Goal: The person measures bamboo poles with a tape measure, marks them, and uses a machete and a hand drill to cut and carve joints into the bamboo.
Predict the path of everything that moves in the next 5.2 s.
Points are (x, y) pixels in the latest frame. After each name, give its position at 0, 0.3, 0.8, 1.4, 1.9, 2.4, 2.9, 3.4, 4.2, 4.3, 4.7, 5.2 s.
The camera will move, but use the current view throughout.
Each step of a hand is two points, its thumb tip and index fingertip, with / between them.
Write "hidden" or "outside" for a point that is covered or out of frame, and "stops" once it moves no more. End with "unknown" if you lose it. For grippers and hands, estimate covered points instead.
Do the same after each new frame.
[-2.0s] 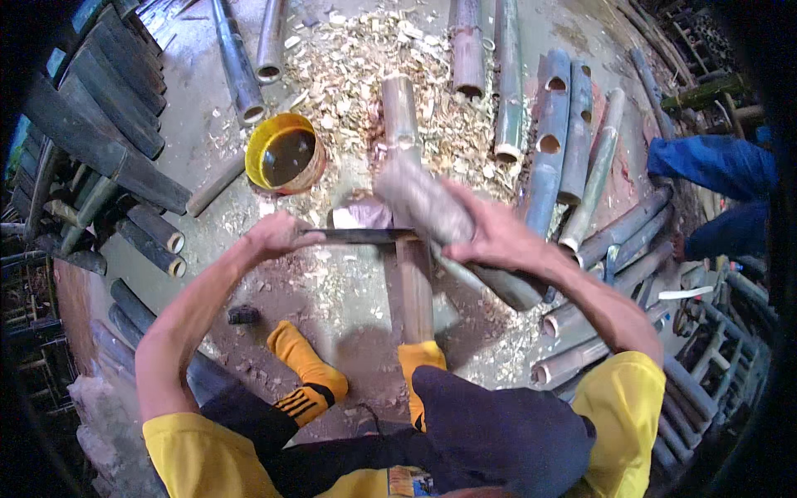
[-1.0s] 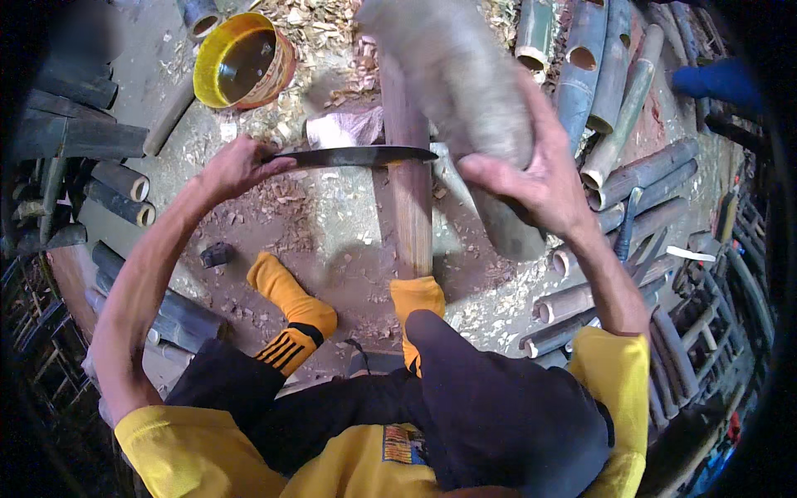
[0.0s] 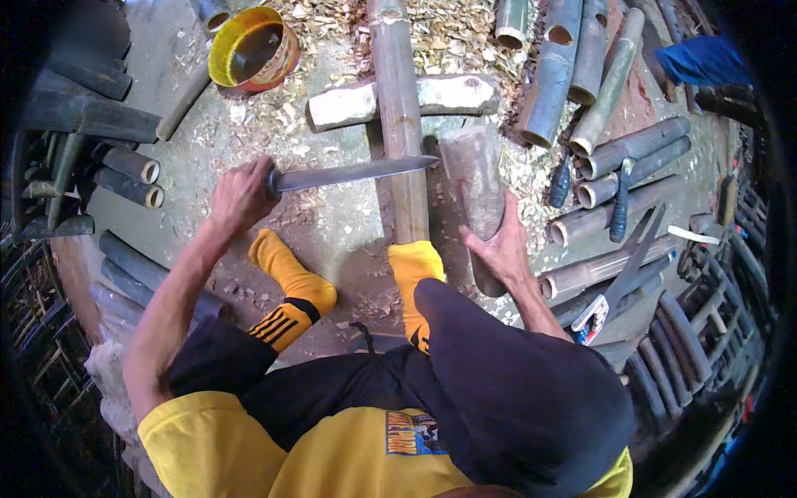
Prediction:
long machete: (342, 174) (338, 176) (340, 172) (339, 168) (340, 159) (341, 154) (328, 185) (199, 85) (315, 117) (318, 115) (331, 114) (331, 110)
wooden log mallet: (476, 199) (467, 196) (441, 279) (390, 312) (419, 184) (397, 196) (439, 185) (483, 228) (495, 231) (494, 230) (496, 224) (443, 97)
left hand: (270, 185)/(267, 167) (270, 187)/(265, 173) (266, 178)/(265, 166) (266, 173)/(271, 156) (268, 165)/(274, 144) (272, 160)/(272, 147) (282, 206)/(278, 188) (160, 154)/(149, 134) (237, 151)/(233, 132) (245, 147)/(241, 130) (255, 132)/(257, 116) (262, 131)/(266, 110)
right hand: (468, 228)/(503, 181) (460, 228)/(493, 178) (486, 234)/(447, 211) (445, 255)/(405, 241) (457, 226)/(429, 185) (450, 216)/(430, 171) (459, 233)/(473, 171) (479, 262)/(512, 237) (478, 264)/(514, 225) (477, 264)/(515, 225) (478, 257)/(517, 214) (458, 143)/(452, 65)

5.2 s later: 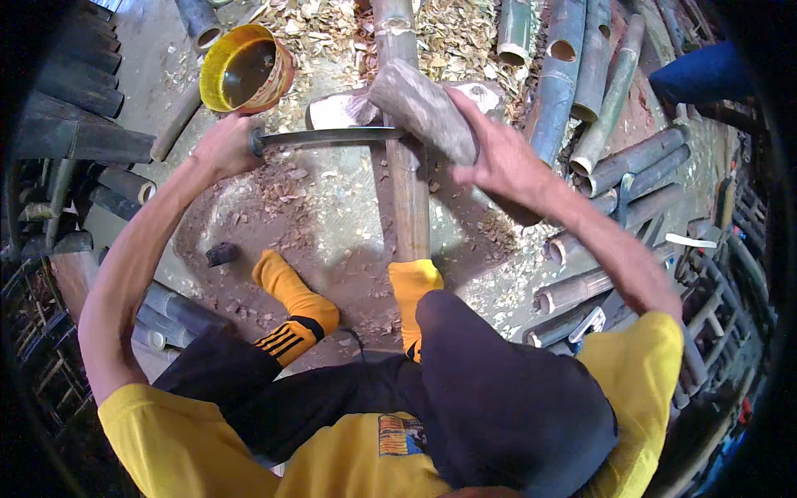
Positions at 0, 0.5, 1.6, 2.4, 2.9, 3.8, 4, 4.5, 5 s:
long machete: (326, 136) (324, 140) (352, 207) (326, 148) (344, 190) stops
wooden log mallet: (442, 128) (427, 125) (491, 242) (489, 236) (468, 215) (469, 212) (470, 211) (416, 311) (424, 250)
left hand: (257, 160)/(259, 137) (252, 155)/(250, 137) (281, 214)/(282, 203) (264, 182)/(259, 174) (271, 192)/(268, 186) (272, 189)/(270, 183) (273, 188)/(271, 181) (270, 182)/(270, 171) (267, 185)/(264, 176)
right hand: (458, 177)/(451, 93) (426, 151)/(423, 66) (481, 268)/(518, 220) (471, 269)/(511, 230) (455, 253)/(490, 210) (459, 250)/(492, 205) (468, 251)/(499, 202) (471, 295)/(434, 256) (460, 290)/(456, 223)

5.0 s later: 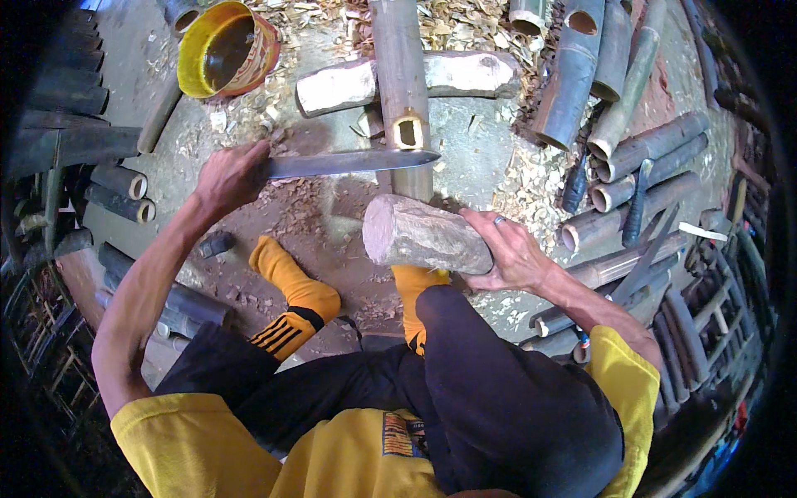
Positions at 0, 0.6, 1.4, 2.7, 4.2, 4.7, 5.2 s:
long machete: (342, 163) (340, 163) (341, 159) (342, 127) (355, 50) (633, 66) (619, 68)
wooden log mallet: (430, 237) (425, 232) (405, 221) (531, 133) (492, 192) (490, 211) (490, 211)
left hand: (259, 167)/(255, 159) (258, 164)/(256, 158) (258, 165)/(258, 154) (271, 157)/(270, 141) (388, 142)/(385, 142) (409, 135)/(387, 133) (382, 147)/(376, 121)
right hand: (468, 279)/(466, 209) (465, 255)/(458, 195) (454, 245)/(443, 189) (511, 185)/(559, 120) (478, 244)/(522, 194) (616, 138)/(632, 126) (624, 127)/(639, 111)

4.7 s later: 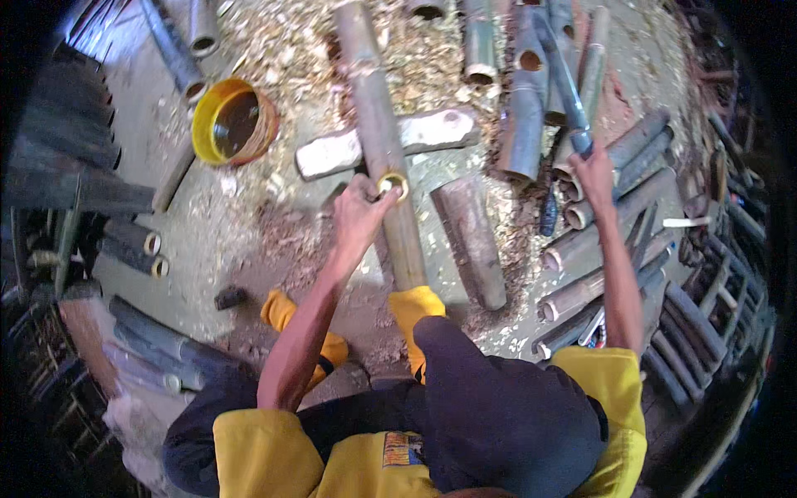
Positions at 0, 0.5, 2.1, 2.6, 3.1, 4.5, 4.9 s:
long machete: (565, 85) (559, 91) hidden (564, 105) stops
left hand: (389, 192)/(371, 192) (369, 206)/(361, 184) (413, 289)/(397, 269) (388, 283)/(376, 269) (440, 290)/(432, 276) (359, 260)/(357, 254) (360, 265)/(361, 259)
right hand: (572, 155)/(585, 140) (580, 143)/(591, 124) (461, 31)/outside (445, 230)/(452, 217) (494, 354)/(498, 350) (480, 372)/(483, 365) (484, 358)/(490, 349)

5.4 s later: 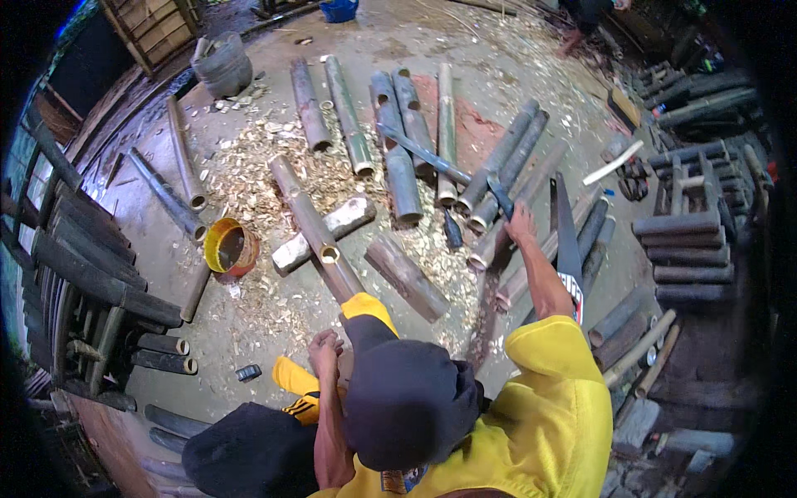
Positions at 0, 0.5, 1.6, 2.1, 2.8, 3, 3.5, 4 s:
short carving knife with thick dark handle: (502, 199) (529, 211) (244, 245) (251, 221) (384, 270) (371, 253) (353, 241) (351, 266)
left hand: (333, 336)/(331, 331) (346, 329)/(345, 324) (361, 328)/(360, 324) (349, 324)/(350, 320) (344, 313)/(344, 310) (355, 280)/(361, 277) (361, 251)/(373, 245) (364, 272)/(373, 281)
right hand: (507, 225)/(520, 205) (521, 221)/(535, 216) (249, 241)/(245, 240) (266, 241)/(263, 207) (394, 265)/(391, 270) (393, 275)/(386, 260) (393, 243)/(366, 248) (374, 293)/(364, 275)

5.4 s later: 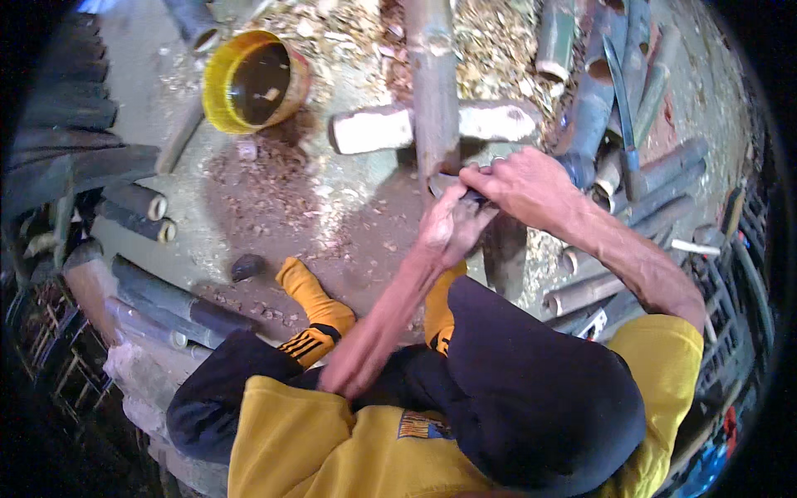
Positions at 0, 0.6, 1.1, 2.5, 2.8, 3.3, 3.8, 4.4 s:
short carving knife with thick dark handle: (471, 190) (466, 230) (377, 216) (367, 212) (419, 141) (470, 131) (471, 238) (491, 193)
left hand: (463, 176)/(487, 170) (450, 269)/(435, 238) (350, 245)/(347, 218) (339, 238)/(339, 212) (376, 133)/(378, 120) (463, 254)/(442, 195) (481, 203)/(474, 211) (480, 185)/(491, 186)
right hand: (492, 193)/(478, 178) (467, 255)/(444, 236) (377, 229)/(359, 211) (374, 215)/(359, 203) (411, 166)/(415, 123) (459, 208)/(461, 155) (474, 261)/(485, 219) (517, 219)/(497, 186)

